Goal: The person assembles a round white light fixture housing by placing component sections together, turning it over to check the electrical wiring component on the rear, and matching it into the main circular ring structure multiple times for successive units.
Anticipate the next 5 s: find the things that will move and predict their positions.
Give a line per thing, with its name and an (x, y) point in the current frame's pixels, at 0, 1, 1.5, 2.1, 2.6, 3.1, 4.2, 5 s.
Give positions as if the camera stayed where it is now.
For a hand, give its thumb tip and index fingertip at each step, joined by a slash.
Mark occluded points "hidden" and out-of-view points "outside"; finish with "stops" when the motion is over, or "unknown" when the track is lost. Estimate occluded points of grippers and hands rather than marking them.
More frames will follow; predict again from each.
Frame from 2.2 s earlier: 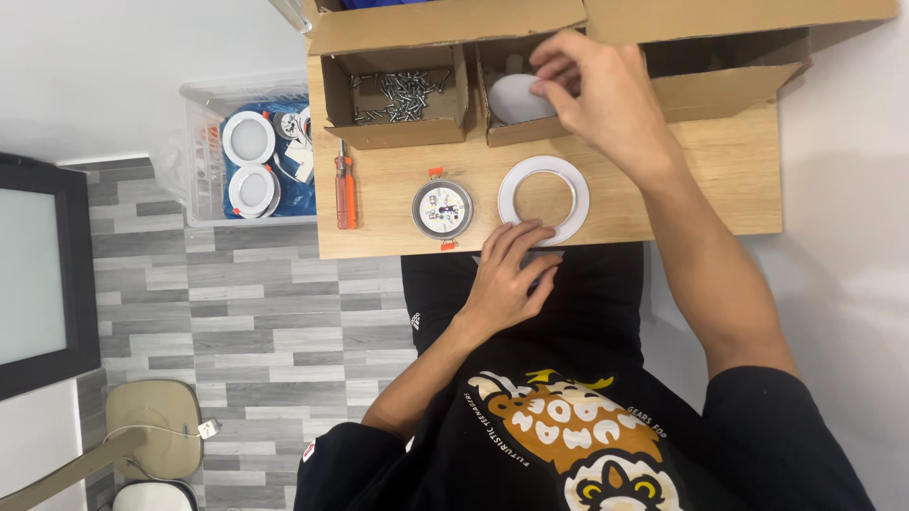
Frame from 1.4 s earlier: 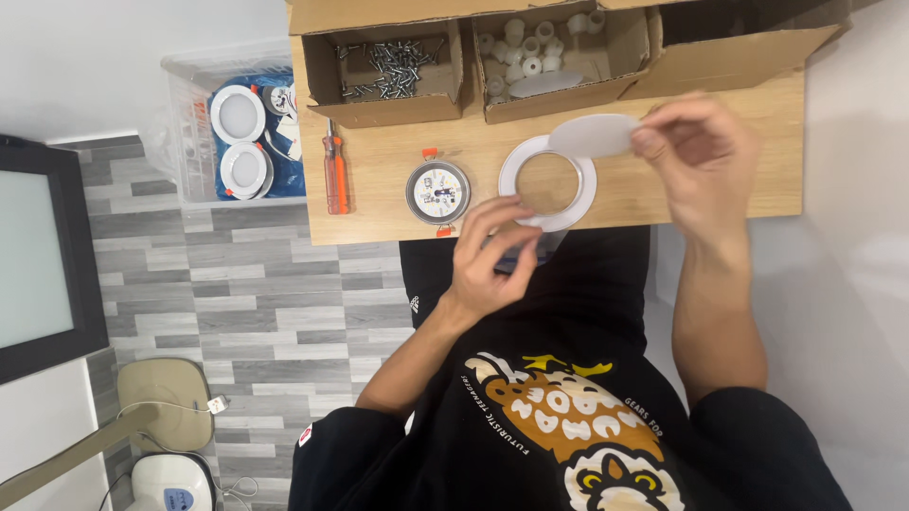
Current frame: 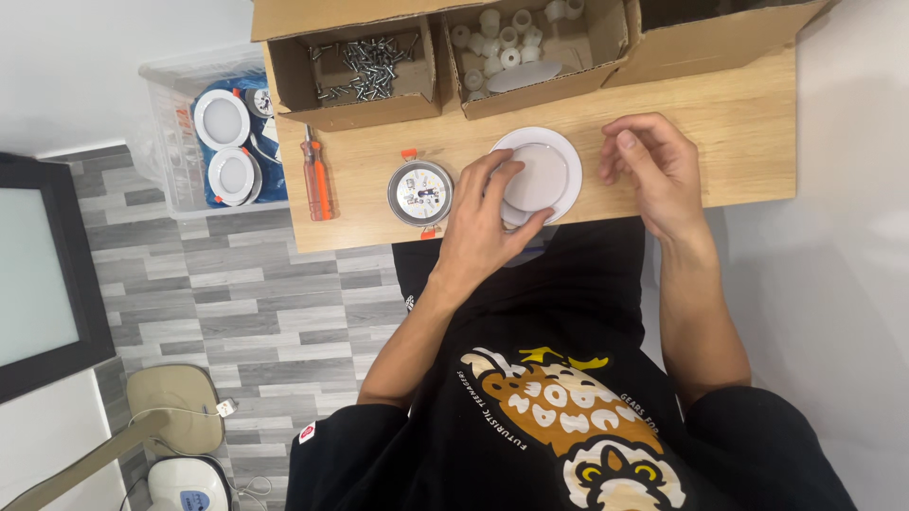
grey LED housing with orange clips: (420, 193) (420, 193) (420, 193) (419, 193) (480, 219) (550, 234) (538, 176) (533, 176)
left hand: (548, 208)/(520, 163) (546, 203)/(532, 186) (547, 205)/(532, 182) (455, 216)/(392, 165) (503, 254)/(450, 173) (543, 263)/(530, 184) (522, 183)/(513, 153) (518, 182)/(511, 155)
right hand: (624, 133)/(610, 128) (627, 135)/(612, 134) (627, 137)/(615, 134) (629, 137)/(619, 135) (577, 208)/(593, 161) (569, 243)/(586, 187) (549, 156)/(556, 140) (545, 159)/(552, 145)

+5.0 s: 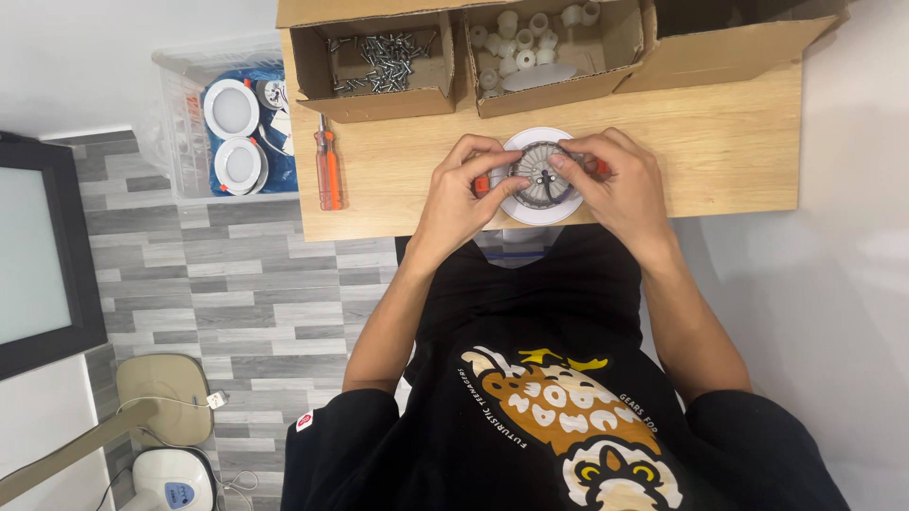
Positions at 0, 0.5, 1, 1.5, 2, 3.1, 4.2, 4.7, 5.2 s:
white circular trim ring: (540, 176) (540, 176) (540, 176) (545, 177) (547, 176) (594, 218) (589, 220) (586, 220) (577, 222)
grey LED housing with orange clips: (541, 175) (541, 176) (543, 177) (550, 181) (556, 182) (572, 219) (569, 225) (568, 225) (560, 226)
left hand: (526, 180)/(521, 152) (526, 182)/(522, 155) (528, 184)/(523, 156) (565, 222)/(571, 148) (572, 207)/(572, 137) (591, 258)/(593, 178) (589, 259)/(595, 191) (583, 257)/(590, 188) (580, 260)/(583, 194)
right hand: (554, 158)/(561, 145) (555, 160)/(561, 148) (556, 163)/(564, 148) (559, 162)/(567, 154) (559, 161)/(569, 154) (595, 275)/(613, 146) (613, 260)/(598, 141) (611, 255)/(597, 137) (619, 235)/(580, 135)

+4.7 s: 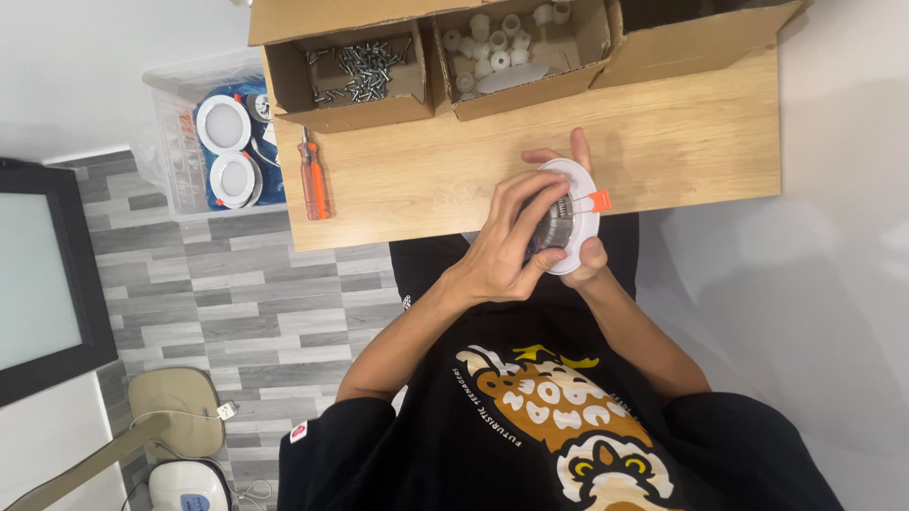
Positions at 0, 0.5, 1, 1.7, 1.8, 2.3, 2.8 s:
translucent round diffuser disc: hidden hidden hidden (304, 223) (245, 209) (203, 123) (232, 114)
white circular trim ring: (568, 216) (560, 218) (560, 218) (299, 225) (241, 211) (199, 124) (229, 114)
grey LED housing with orange clips: (550, 221) (542, 223) (544, 223) (305, 226) (246, 213) (204, 126) (232, 116)
left hand: (565, 252)/(567, 184) (563, 255)/(562, 190) (575, 271)/(555, 178) (246, 251)/(271, 195) (190, 236)/(205, 194) (195, 140)/(212, 136) (238, 116)/(246, 121)
right hand: (592, 249)/(575, 133) (599, 228)/(558, 132) (612, 216)/(550, 139) (502, 230)/(494, 142) (495, 218)/(498, 136) (472, 211)/(489, 149) (467, 204)/(482, 151)

